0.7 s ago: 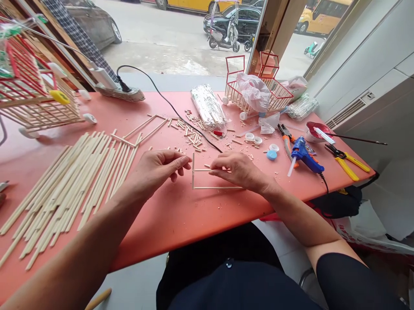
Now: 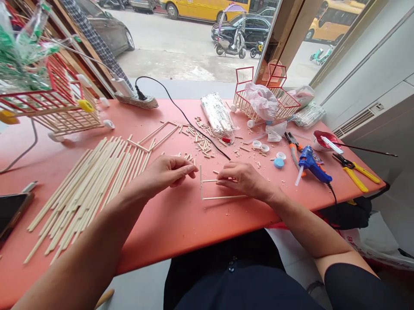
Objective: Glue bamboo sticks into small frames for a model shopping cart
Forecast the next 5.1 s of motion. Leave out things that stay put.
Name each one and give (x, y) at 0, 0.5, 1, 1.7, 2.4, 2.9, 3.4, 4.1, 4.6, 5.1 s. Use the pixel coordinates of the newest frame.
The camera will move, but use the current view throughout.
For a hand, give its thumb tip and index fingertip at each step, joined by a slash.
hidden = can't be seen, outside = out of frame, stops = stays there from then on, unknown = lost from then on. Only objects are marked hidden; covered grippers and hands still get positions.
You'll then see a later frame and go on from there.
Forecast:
left hand: (201, 168)/(195, 179) (205, 172)/(197, 182) (201, 165)/(196, 177) (206, 173)/(197, 182) (199, 164)/(195, 178) (201, 165)/(198, 177) (190, 153)/(189, 152) (202, 171)/(197, 178) (203, 175)/(195, 183) (203, 176)/(191, 185)

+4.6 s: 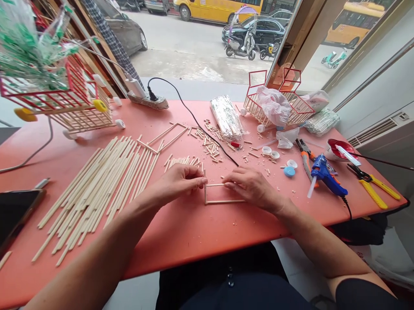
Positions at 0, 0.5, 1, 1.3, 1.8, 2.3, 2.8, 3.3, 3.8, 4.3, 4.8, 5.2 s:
left hand: (212, 181)/(202, 188) (211, 183)/(199, 190) (212, 183)/(201, 190) (212, 182)/(202, 190) (206, 187)/(196, 194) (208, 189)/(197, 188) (208, 192)/(197, 187) stops
right hand: (226, 184)/(225, 185) (229, 183)/(229, 186) (229, 181)/(231, 186) (228, 182)/(230, 186) (243, 168)/(245, 172) (228, 175)/(230, 175) (233, 163)/(233, 166) (243, 186)/(244, 196) (245, 185)/(246, 193) (243, 186)/(246, 196) (243, 186)/(246, 195) (252, 184)/(255, 193)

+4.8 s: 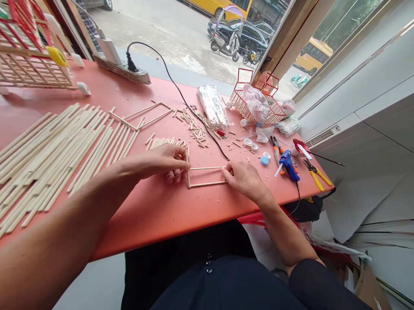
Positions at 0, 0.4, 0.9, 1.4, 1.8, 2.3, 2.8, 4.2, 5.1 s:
short bamboo stick piece: hidden hidden hidden (215, 172) (215, 168) (215, 163) (215, 159) hidden hidden
left hand: (193, 174)/(185, 170) (193, 174)/(184, 170) (195, 174)/(184, 170) (194, 173)/(185, 169) (194, 174)/(186, 168) (194, 174)/(185, 168) (199, 173)/(186, 169) (199, 164)/(190, 163) (194, 167)/(188, 166)
right hand: (225, 170)/(228, 179) (234, 169)/(236, 177) (231, 169)/(233, 175) (219, 171)/(221, 176) (213, 171)/(215, 177) (212, 171)/(214, 177) (216, 153)/(218, 157) (200, 168)/(201, 172) (199, 167)/(199, 168)

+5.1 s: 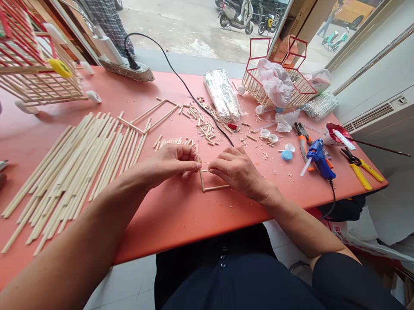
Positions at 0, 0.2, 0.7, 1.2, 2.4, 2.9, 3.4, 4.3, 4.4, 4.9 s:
short bamboo stick piece: hidden (226, 158) (226, 153) hidden (220, 171) hidden hidden (225, 154) (223, 154) (220, 170)
right hand: (209, 169)/(210, 170) (227, 148)/(225, 151) (227, 154)/(230, 151) (228, 168)/(229, 176) (224, 168)/(224, 172) (216, 160)/(217, 161) (212, 167)/(214, 169) (228, 151)/(229, 152) (226, 152)/(229, 153) (224, 169)/(226, 174)

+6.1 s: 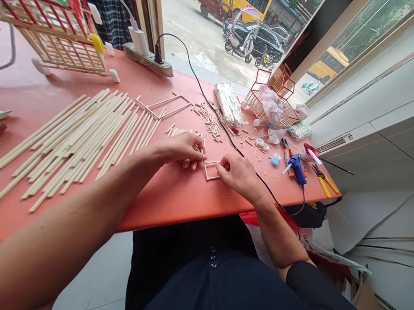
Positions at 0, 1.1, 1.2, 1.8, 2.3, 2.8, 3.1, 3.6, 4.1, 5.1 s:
right hand: (219, 166)/(221, 172) (215, 167)/(215, 172) (215, 166)/(215, 172) (215, 166)/(215, 171) (215, 166)/(215, 171) (215, 164)/(214, 170) (215, 164)/(214, 169) (215, 165)/(214, 170) (232, 145)/(231, 150) (216, 162)/(214, 166)

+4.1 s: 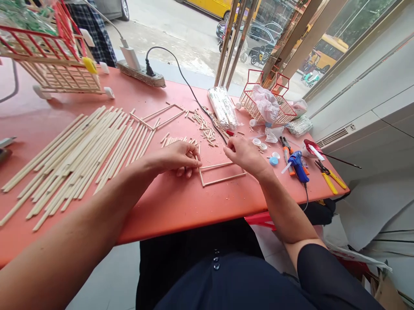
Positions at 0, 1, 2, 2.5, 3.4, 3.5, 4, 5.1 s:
left hand: (208, 170)/(198, 165) (208, 166)/(203, 163) (208, 155)/(202, 160) (211, 154)/(202, 162) (213, 159)/(201, 165) (213, 159)/(202, 165) (213, 160)/(203, 165) (217, 159)/(203, 164)
right hand: (227, 148)/(227, 152) (213, 166)/(211, 170) (215, 160)/(217, 163) stops

